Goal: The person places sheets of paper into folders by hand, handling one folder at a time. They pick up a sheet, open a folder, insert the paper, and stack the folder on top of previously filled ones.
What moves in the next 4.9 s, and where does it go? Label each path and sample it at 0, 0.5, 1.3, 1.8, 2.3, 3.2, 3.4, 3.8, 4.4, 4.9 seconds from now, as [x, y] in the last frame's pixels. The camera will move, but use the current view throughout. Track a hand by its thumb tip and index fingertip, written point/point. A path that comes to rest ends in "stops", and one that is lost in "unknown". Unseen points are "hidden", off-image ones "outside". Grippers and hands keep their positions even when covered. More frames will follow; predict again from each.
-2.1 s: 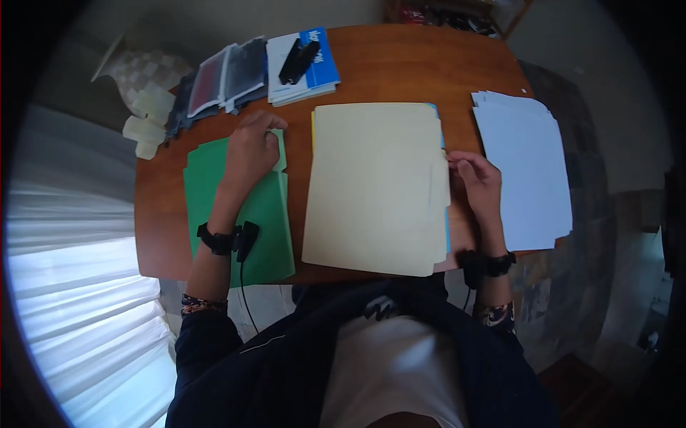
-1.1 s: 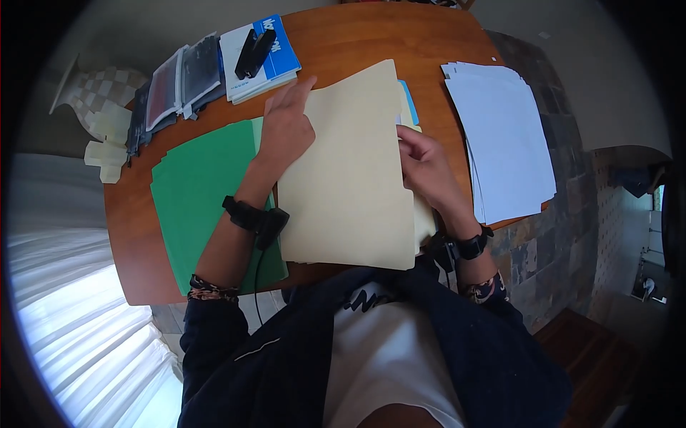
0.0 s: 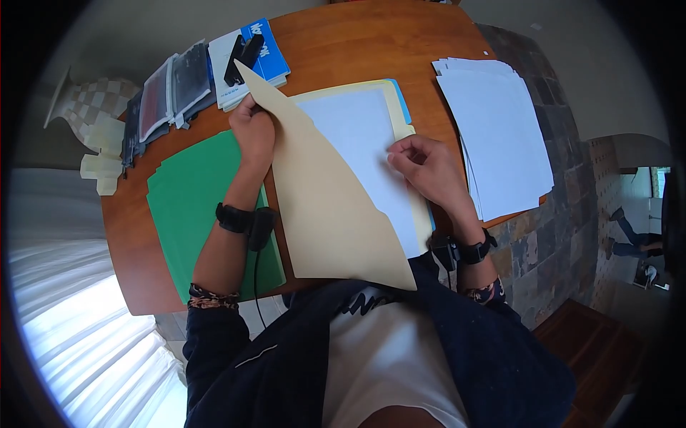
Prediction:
manila folder: [327, 193] [326, 194] [349, 177] [346, 175] [288, 172] [220, 213] [210, 199] stops
white paper sheet: [362, 150] [358, 154] [498, 140] [497, 134] stops
left hand: [266, 112]/[269, 108] [266, 108]/[266, 110] [267, 106]/[277, 98] [268, 115]/[283, 102] [191, 133]/[206, 120] [181, 152]/[191, 138] [263, 128]/[279, 118] [309, 107]/[321, 91] [302, 106]/[318, 85] [291, 106]/[308, 85]
right hand: [395, 159]/[398, 157] [386, 169]/[389, 167] [536, 136]/[530, 133] [484, 147]/[475, 139] [413, 138]/[403, 135] [421, 132]/[409, 132] [427, 133]/[416, 133] [416, 141]/[407, 143] [407, 145]/[393, 135] [398, 154]/[386, 137]

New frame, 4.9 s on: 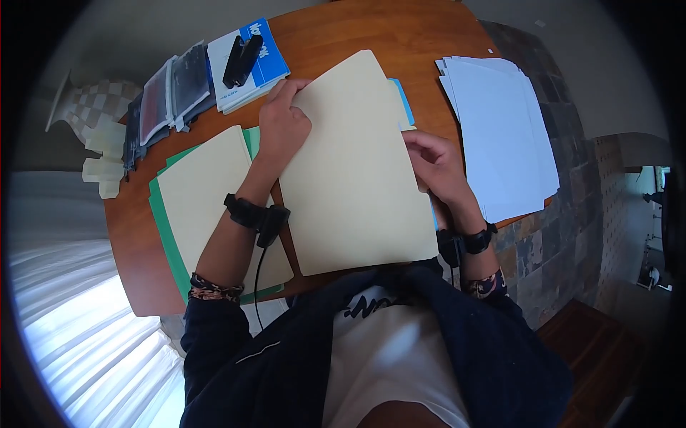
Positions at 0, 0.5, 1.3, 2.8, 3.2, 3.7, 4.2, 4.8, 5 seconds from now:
manila folder: [354, 171] [342, 186] [346, 174] [200, 237] [214, 228] [200, 213] stops
white paper sheet: hidden [378, 133] [386, 120] [369, 152] [371, 148] [495, 138] [504, 137] stops
left hand: [291, 108]/[308, 86] [275, 103]/[289, 88] [278, 104]/[292, 92] [150, 173]/[155, 172] [181, 149]/[194, 138] [310, 118]/[319, 94] [304, 113]/[316, 94] stops
right hand: [400, 157]/[388, 139] [422, 134]/[412, 126] [395, 168]/[386, 161] [417, 143]/[409, 129] [421, 141]/[413, 128] [540, 134]/[531, 125] [540, 130]/[543, 118] [415, 163]/[409, 154] [418, 161]/[407, 152]

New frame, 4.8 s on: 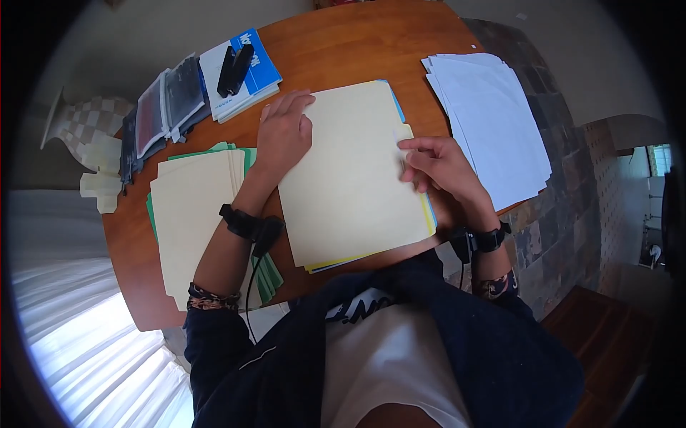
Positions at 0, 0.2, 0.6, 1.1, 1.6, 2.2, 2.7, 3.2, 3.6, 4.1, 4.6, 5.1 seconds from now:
manila folder: [352, 177] [353, 176] [340, 172] [338, 182] [306, 213] [307, 213] [346, 180] [350, 177] [343, 176] [325, 163] [184, 241] [215, 232]
white paper sheet: hidden hidden [382, 111] [382, 111] [354, 171] [366, 157] [511, 138] [496, 126] stops
left hand: [299, 117]/[310, 99] [298, 117]/[309, 99] [288, 121]/[303, 80] [269, 116]/[280, 97] [257, 98]/[253, 110] [256, 100]/[252, 111] [266, 108]/[272, 97] [266, 108]/[275, 96] [271, 102]/[275, 99] [225, 95]/[224, 101] [136, 172]/[142, 173] [186, 165]/[197, 149]
right hand: [411, 158]/[403, 151] [413, 156]/[401, 149] [384, 154]/[365, 138] [400, 151]/[388, 134] [408, 153]/[402, 146] [410, 159]/[403, 152] [545, 140]/[540, 131] [541, 123]/[543, 116] [447, 123]/[436, 121] [419, 120]/[406, 115] [413, 123]/[401, 118] [416, 121]/[405, 121]

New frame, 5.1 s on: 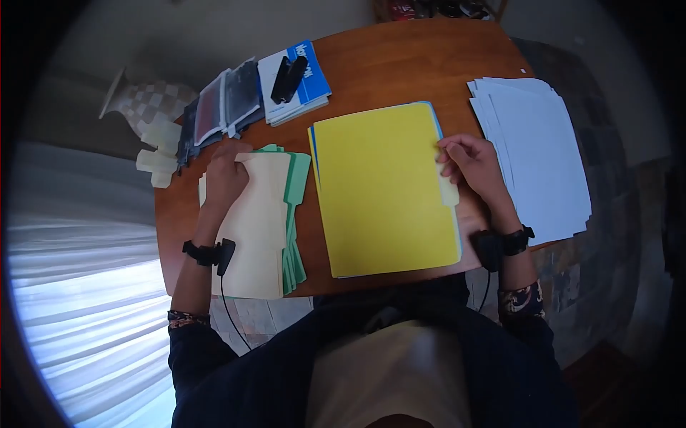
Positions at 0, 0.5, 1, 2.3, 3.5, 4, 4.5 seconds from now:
manila folder: [252, 223] [234, 213] stops
yellow folder: [386, 190] [386, 190] [389, 191] [380, 190] [353, 213] stops
white paper sheet: hidden hidden hidden [412, 126] [396, 182] [392, 177] [392, 176]
left hand: [236, 161]/[247, 149] [355, 129]/[362, 107] [354, 128]/[362, 107] [333, 117]/[341, 106] [318, 103]/[315, 115] stops
right hand: [451, 145]/[441, 144] [454, 156]/[444, 151] [449, 158]/[438, 153] [431, 168]/[422, 160] [433, 164]/[438, 152] [431, 168]/[431, 158] [432, 175]/[428, 162]

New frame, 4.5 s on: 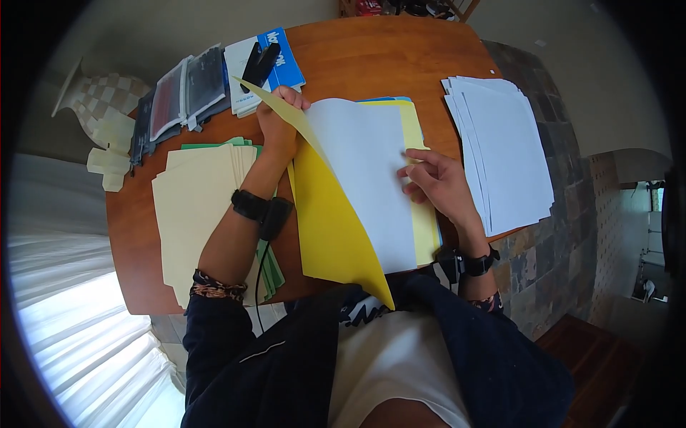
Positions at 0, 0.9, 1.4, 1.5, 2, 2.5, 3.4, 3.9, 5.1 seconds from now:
yellow folder: [328, 211] [334, 210] [338, 206] [337, 206] [348, 193] [354, 193] [352, 196] [243, 177] [194, 219]
white paper sheet: [368, 171] [348, 138] [355, 131] [357, 127] [447, 149] [502, 157] [498, 147] stops
left hand: [292, 93]/[291, 106] [296, 99]/[297, 104] [299, 104]/[302, 101] [302, 96]/[301, 102] [303, 107]/[308, 96] [301, 105]/[310, 98] [305, 105]/[316, 99] [164, 104]/[181, 91] [323, 117]/[331, 103]
right hand: [412, 170]/[405, 158] [386, 182]/[379, 167] [374, 178]/[356, 172] [373, 183]/[357, 171] [490, 156]/[490, 138] [544, 156]/[547, 145] [420, 105]/[411, 102] [415, 107]/[407, 104] [428, 121]/[422, 127]

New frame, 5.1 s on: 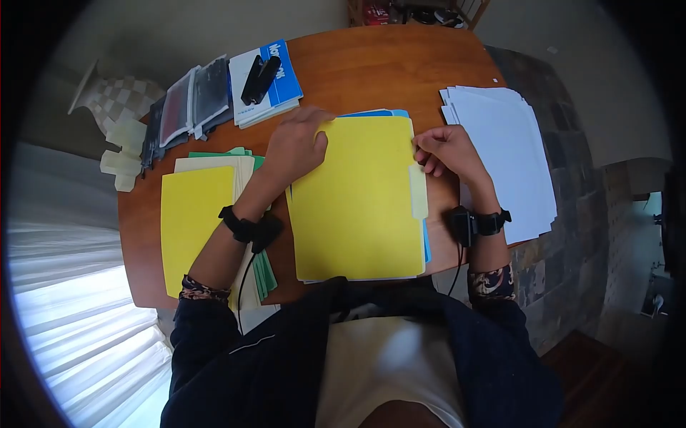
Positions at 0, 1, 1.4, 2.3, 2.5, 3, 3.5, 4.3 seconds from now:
yellow folder: [357, 198] [357, 191] [351, 203] [346, 205] [346, 207] [341, 206] [344, 200] [355, 188]
white paper sheet: hidden hidden [391, 144] [355, 121] [350, 119] [345, 113] [385, 134] [516, 170]
left hand: [317, 133]/[325, 119] [315, 128]/[327, 112] [300, 120]/[310, 115] stops
right hand: [424, 136]/[418, 142] [409, 142]/[396, 136] [424, 136]/[416, 136] [393, 158]/[383, 153] [387, 165]/[374, 163] [383, 170]/[365, 163] [388, 163]/[377, 156] [552, 154]/[548, 144]

